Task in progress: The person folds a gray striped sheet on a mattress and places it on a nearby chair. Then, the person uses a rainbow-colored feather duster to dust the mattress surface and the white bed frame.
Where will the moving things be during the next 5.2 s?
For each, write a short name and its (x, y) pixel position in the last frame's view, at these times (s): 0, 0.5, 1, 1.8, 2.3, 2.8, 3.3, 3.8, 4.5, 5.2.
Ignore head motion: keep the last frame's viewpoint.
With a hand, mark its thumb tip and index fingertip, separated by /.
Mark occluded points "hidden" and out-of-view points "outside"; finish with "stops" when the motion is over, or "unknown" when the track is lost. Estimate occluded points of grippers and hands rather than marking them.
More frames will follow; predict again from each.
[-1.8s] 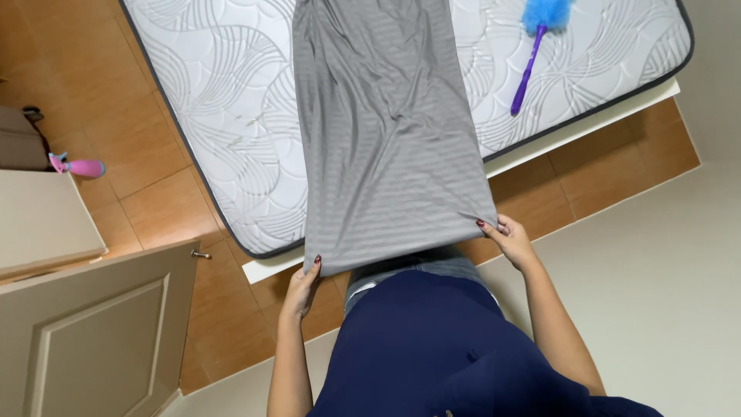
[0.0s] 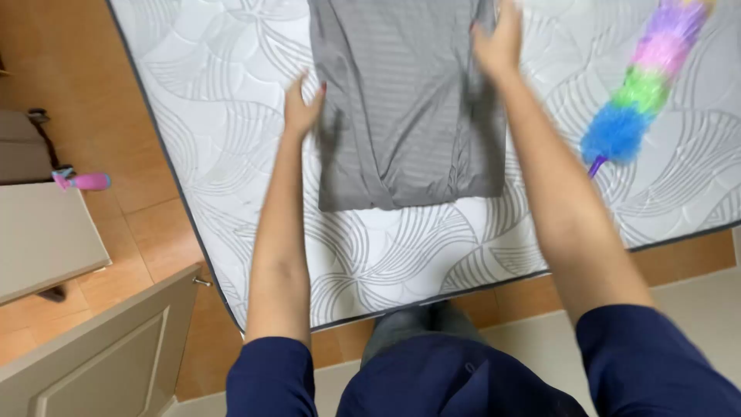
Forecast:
gray striped sheet: (408, 93) (394, 104) (389, 110) (402, 117) (403, 165) (409, 182) (402, 178) (404, 167) (410, 160) (419, 183)
left hand: (324, 87)/(304, 65) (357, 175)/(330, 169) (337, 176)/(327, 181) (350, 201)/(335, 196) (346, 284)/(345, 285) (332, 203)/(324, 195) (308, 161)/(310, 161) (330, 127)/(322, 135) (351, 187)/(338, 182) (358, 251)/(359, 250)
right hand: (470, 24)/(483, 18) (446, 154)/(450, 157) (421, 154)/(436, 151) (468, 162)/(480, 155) (496, 257)/(493, 254) (484, 168)/(486, 170) (460, 98)/(467, 101) (461, 77)/(466, 79) (477, 137)/(491, 127) (499, 207)/(499, 210)

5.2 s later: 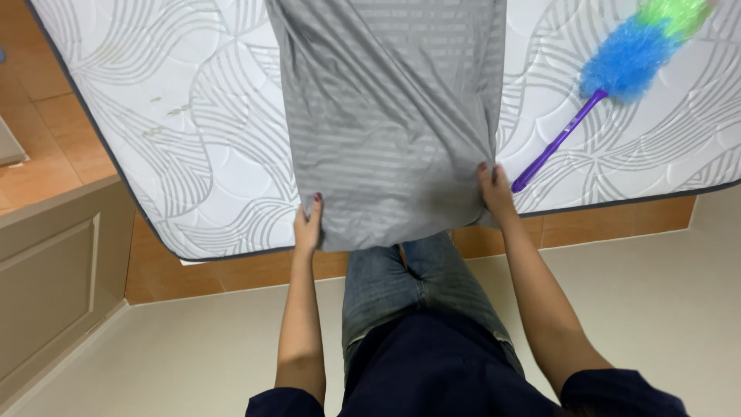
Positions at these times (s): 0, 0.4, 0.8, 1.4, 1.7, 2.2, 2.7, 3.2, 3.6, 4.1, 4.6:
gray striped sheet: (394, 122) (395, 133) (404, 130) (404, 133) (410, 120) (391, 88) (388, 143) (380, 147) (382, 153) (385, 129) (384, 127)
left hand: (309, 200)/(312, 199) (301, 246)/(317, 245) (331, 237)/(335, 238) (328, 128)/(318, 129) (287, 138)/(300, 131) (242, 184)/(259, 162) (287, 200)/(277, 195) (283, 160)/(287, 164) (277, 174)/(262, 172) (264, 68)/(257, 83) (292, 156)/(287, 156)
right hand: (487, 166)/(487, 167) (481, 214)/(483, 206) (488, 217)/(492, 219) (467, 118)/(497, 107) (548, 100)/(544, 88) (569, 139)/(559, 119) (474, 163)/(487, 153) (451, 88)/(467, 84) (505, 135)/(523, 131) (500, 47)/(509, 47) (488, 101)/(513, 92)

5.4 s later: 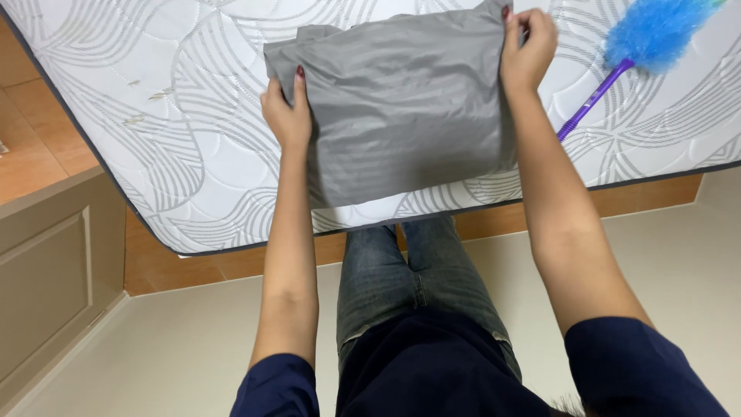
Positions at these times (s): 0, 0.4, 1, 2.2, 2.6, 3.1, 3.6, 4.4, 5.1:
gray striped sheet: (403, 107) (395, 100) (402, 98) (365, 197) (255, 307) (118, 400) (71, 381) outside outside
left hand: (290, 75)/(279, 79) (254, 40)/(249, 63) (320, 87)/(292, 57) (317, 236)/(326, 219) (179, 349)/(192, 316) outside/(91, 410) outside/(50, 393) outside outside
right hand: (517, 13)/(523, 21) outside (485, 60)/(510, 21) (403, 164)/(413, 144) (299, 271)/(296, 260) (131, 368)/(131, 352) (39, 340)/(54, 320) outside/(5, 299) outside

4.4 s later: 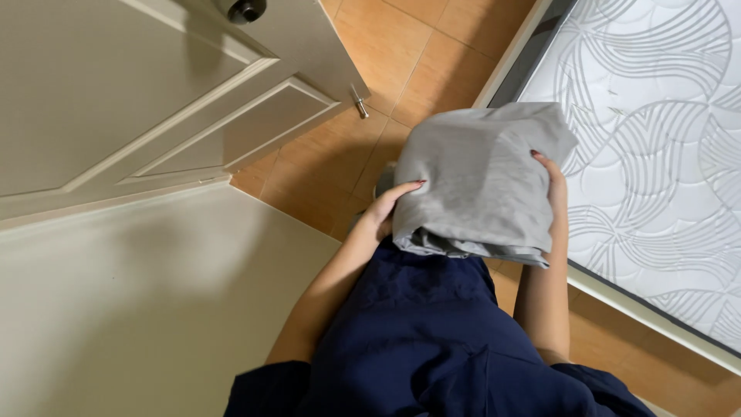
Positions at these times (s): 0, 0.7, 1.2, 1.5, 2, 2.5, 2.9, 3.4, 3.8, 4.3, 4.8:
gray striped sheet: (480, 183) (521, 30) outside outside outside outside outside outside outside outside outside
left hand: (416, 181)/(427, 183) outside outside outside outside outside outside outside outside outside outside
right hand: (540, 156)/(525, 153) outside outside outside outside unknown

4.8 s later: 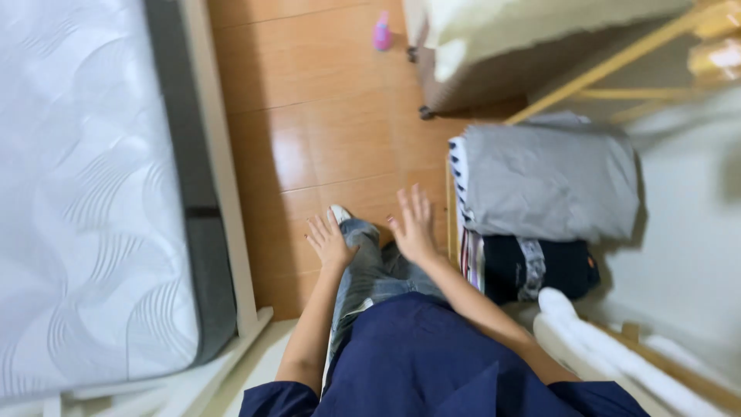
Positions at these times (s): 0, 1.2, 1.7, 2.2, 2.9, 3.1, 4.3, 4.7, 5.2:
left hand: (361, 248)/(328, 209) (174, 170)/(106, 154) outside outside outside outside outside outside outside
right hand: (396, 217)/(408, 188) (188, 148)/(182, 140) outside outside outside outside outside outside outside

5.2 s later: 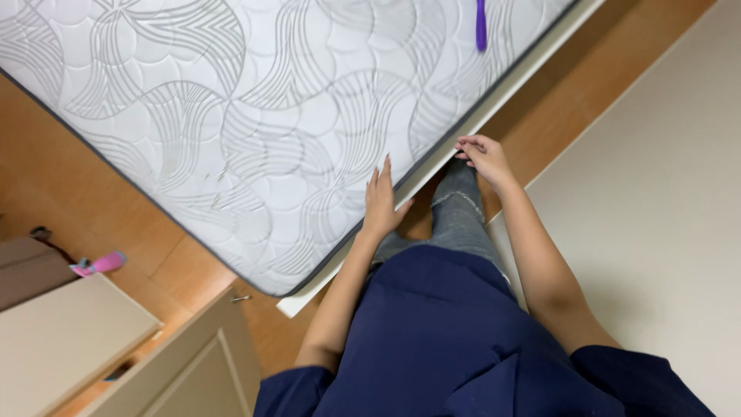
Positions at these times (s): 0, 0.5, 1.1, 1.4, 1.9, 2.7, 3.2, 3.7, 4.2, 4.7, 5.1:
rainbow feather duster: (480, 25) (480, 25) outside (388, 165) outside (329, 151) outside (385, 53) outside (328, 155) outside
left hand: (411, 203)/(385, 159) (470, 140)/(435, 121) (462, 133)/(444, 124) (415, 189)/(406, 190) (373, 217)/(361, 215) (371, 211)/(349, 205) (427, 139)/(406, 127) (465, 142)/(436, 128) (462, 117)/(432, 111) (447, 124)/(418, 119) (393, 158)/(366, 149)
right hand: (462, 144)/(456, 140) (474, 24)/(495, 10) (553, 17)/outside (490, 165)/(474, 157) (527, 77)/(525, 77) (447, 165)/(438, 162) outside (487, 49)/(474, 49) outside (426, 102)/(408, 103) outside

